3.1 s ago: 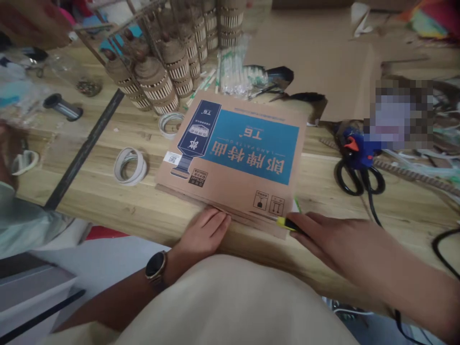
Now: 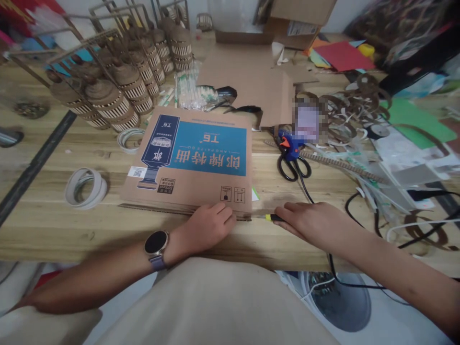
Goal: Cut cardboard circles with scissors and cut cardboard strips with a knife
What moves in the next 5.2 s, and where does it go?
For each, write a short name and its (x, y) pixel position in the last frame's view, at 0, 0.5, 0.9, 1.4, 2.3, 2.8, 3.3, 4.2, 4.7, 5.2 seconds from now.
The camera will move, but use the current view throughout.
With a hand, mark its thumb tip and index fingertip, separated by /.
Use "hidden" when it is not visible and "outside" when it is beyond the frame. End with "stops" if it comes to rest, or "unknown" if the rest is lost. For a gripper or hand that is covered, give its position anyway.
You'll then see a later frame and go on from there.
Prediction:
cardboard sheet with blue print on one side: (198, 156) (200, 157) (196, 159) (197, 158) (202, 156) (191, 128) outside (208, 104) (195, 101) (195, 101)
yellow and black utility knife: (275, 218) (286, 221) (291, 223) (232, 181) (266, 152) (318, 108) (274, 141) (225, 139) (234, 149) (234, 149)
long thin cardboard strip: (180, 212) (186, 211) (189, 213) (199, 217) hidden hidden (137, 158) (196, 209) (199, 165) (204, 168)
left hand: (227, 218)/(227, 222) (229, 219)/(230, 224) (227, 218)/(228, 224) (232, 226)/(238, 224) (170, 204)/(174, 184) (139, 180)/(149, 175) (128, 92)/(125, 116) (165, 150)/(177, 145) (170, 115)/(188, 115) (207, 168)/(212, 167)
right hand: (279, 218)/(287, 222) (291, 221)/(296, 224) (293, 223)/(295, 227) (238, 186)/(237, 179) unknown

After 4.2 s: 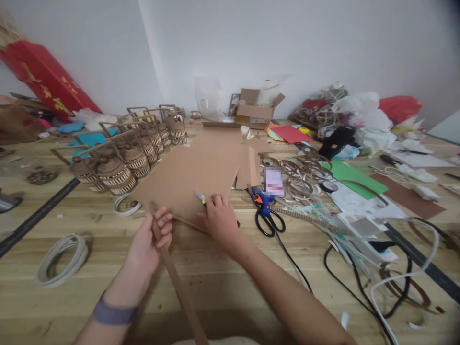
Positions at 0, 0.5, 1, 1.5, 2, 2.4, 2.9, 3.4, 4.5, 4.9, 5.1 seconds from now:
cardboard sheet with blue print on one side: (190, 177) (182, 180) stops
yellow and black utility knife: (205, 201) (214, 210) stops
long thin cardboard strip: (175, 276) (181, 227) (185, 230) (189, 214) (193, 210) (193, 211) (192, 218) (210, 223) (191, 236) (195, 243) (195, 245)
black-handled scissors: (267, 218) (267, 218) (267, 218) (267, 218) (267, 218) (267, 218) (267, 218) (267, 218) (267, 218) (271, 220) (266, 231)
left hand: (153, 213)/(164, 210) (162, 184)/(176, 184) (189, 229)/(194, 227) (192, 229)/(203, 226) (195, 231)/(208, 229) (195, 230)/(210, 230) (194, 230)/(204, 233) (207, 243)/(218, 248) (195, 237)/(198, 233) (200, 244)/(203, 240) (200, 244)/(202, 238)
right hand: (199, 215)/(199, 208) (189, 251)/(189, 270) (188, 248)/(190, 271) (186, 252)/(186, 265) (187, 251)/(186, 267) (188, 249)/(189, 263) (202, 241)/(210, 259) (210, 211)/(215, 216) (259, 226)/(255, 230) (277, 231)/(273, 226) (272, 239)/(269, 229)

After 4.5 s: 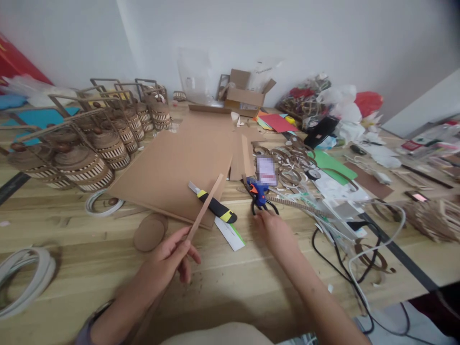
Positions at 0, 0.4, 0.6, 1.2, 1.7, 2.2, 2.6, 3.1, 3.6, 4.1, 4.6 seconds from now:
long thin cardboard strip: (190, 236) (195, 243) (194, 244) (195, 257) (195, 259) (191, 255) (199, 234) (219, 215) (204, 209) (181, 192) (183, 175)
black-handled scissors: (262, 205) (266, 210) (262, 220) (241, 257) (235, 246) (243, 245) (252, 235) (258, 240) stops
left hand: (197, 237)/(196, 230) (203, 244)/(202, 236) (202, 245)/(200, 235) (208, 245)/(215, 244) (212, 247)/(214, 254) (206, 240)/(211, 248) (207, 224)/(209, 233) (207, 233)/(207, 244) (210, 259)/(210, 268) (203, 246)/(202, 248) (205, 251)/(203, 250)
right hand: (257, 216)/(252, 221) (272, 220)/(267, 214) (267, 228)/(264, 218) (229, 258)/(236, 239) (229, 244)/(235, 233) (241, 245)/(242, 235) (249, 244)/(244, 231) (210, 237)/(212, 246) (204, 235)/(203, 240) (209, 254)/(205, 264) (209, 257)/(204, 267)

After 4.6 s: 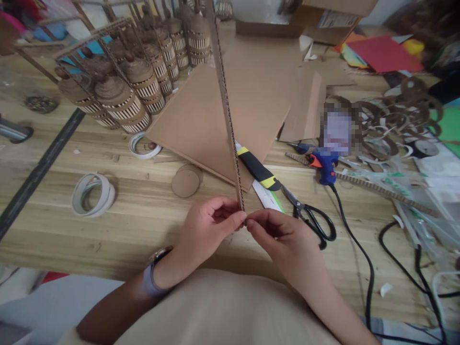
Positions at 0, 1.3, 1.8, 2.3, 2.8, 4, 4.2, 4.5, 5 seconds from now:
long thin cardboard strip: (228, 120) (250, 161) (241, 174) (242, 150) (235, 172) (254, 176) (253, 173) (254, 171) (257, 174)
left hand: (246, 215)/(243, 213) (238, 228)/(237, 242) (232, 227)/(235, 237) (238, 220)/(240, 233) (235, 229)/(237, 242) (241, 230)/(246, 244) (247, 230)/(252, 237) (252, 225)/(259, 231) (254, 224)/(257, 237)
right hand: (249, 221)/(241, 228) (249, 226)/(248, 236) (246, 225)/(243, 235) (249, 225)/(239, 225) (253, 227)/(246, 237) (253, 227)/(247, 235) (252, 227)/(246, 235) (249, 228)/(244, 229) (254, 224)/(249, 227)

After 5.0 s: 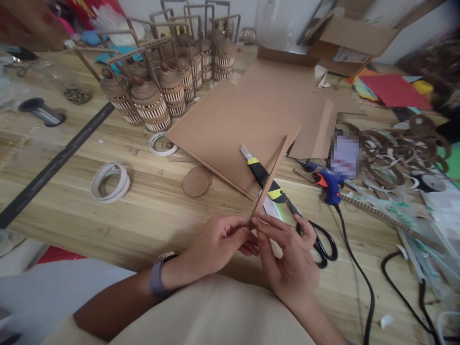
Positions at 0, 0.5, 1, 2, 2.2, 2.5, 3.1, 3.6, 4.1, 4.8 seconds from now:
long thin cardboard strip: (268, 182) (268, 182) (271, 185) (264, 176) (265, 176) (266, 178) (267, 178) (266, 172) (269, 175) (280, 165)
black-handled scissors: (310, 232) (310, 232) (310, 232) (325, 243) (314, 256) (289, 253) (282, 251) (289, 256) (293, 250) (287, 250)
left hand: (262, 228)/(262, 242) (261, 227)/(263, 241) (264, 236)/(266, 246) (255, 219)/(251, 233) (256, 221)/(251, 237) (256, 223)/(251, 242) (252, 225)/(252, 245) (251, 223)/(251, 241) (249, 230)/(252, 240) (251, 231)/(256, 227)
right hand: (261, 228)/(256, 231) (259, 231)/(253, 234) (270, 230)/(265, 231) (321, 249)/(320, 231) (308, 264)/(305, 235) (282, 258)/(280, 225) (279, 259)/(274, 225) (282, 257)/(278, 229) (284, 241)/(283, 228) (262, 223)/(257, 228)

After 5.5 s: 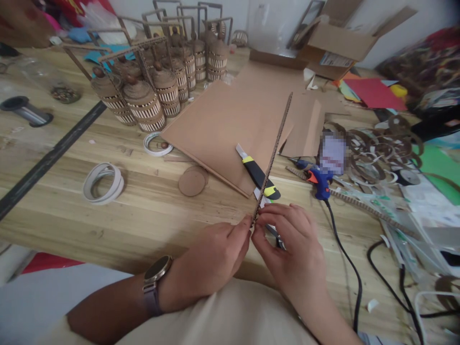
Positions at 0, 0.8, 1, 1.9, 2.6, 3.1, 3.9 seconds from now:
long thin cardboard strip: (272, 161) (278, 179) (272, 175) (260, 180) (262, 183) (259, 185) (257, 177)
left hand: (247, 236)/(252, 221) (251, 233)/(258, 232) (249, 231)/(255, 235) (247, 229)/(247, 239) (247, 235)/(248, 246) (247, 224)/(247, 238) (248, 220)/(246, 236)
right hand: (262, 221)/(256, 227) (259, 226)/(254, 230) (256, 226)/(251, 230) (254, 228)/(248, 229) (258, 233)/(256, 240) (247, 231)/(250, 221) (251, 224)/(247, 228)

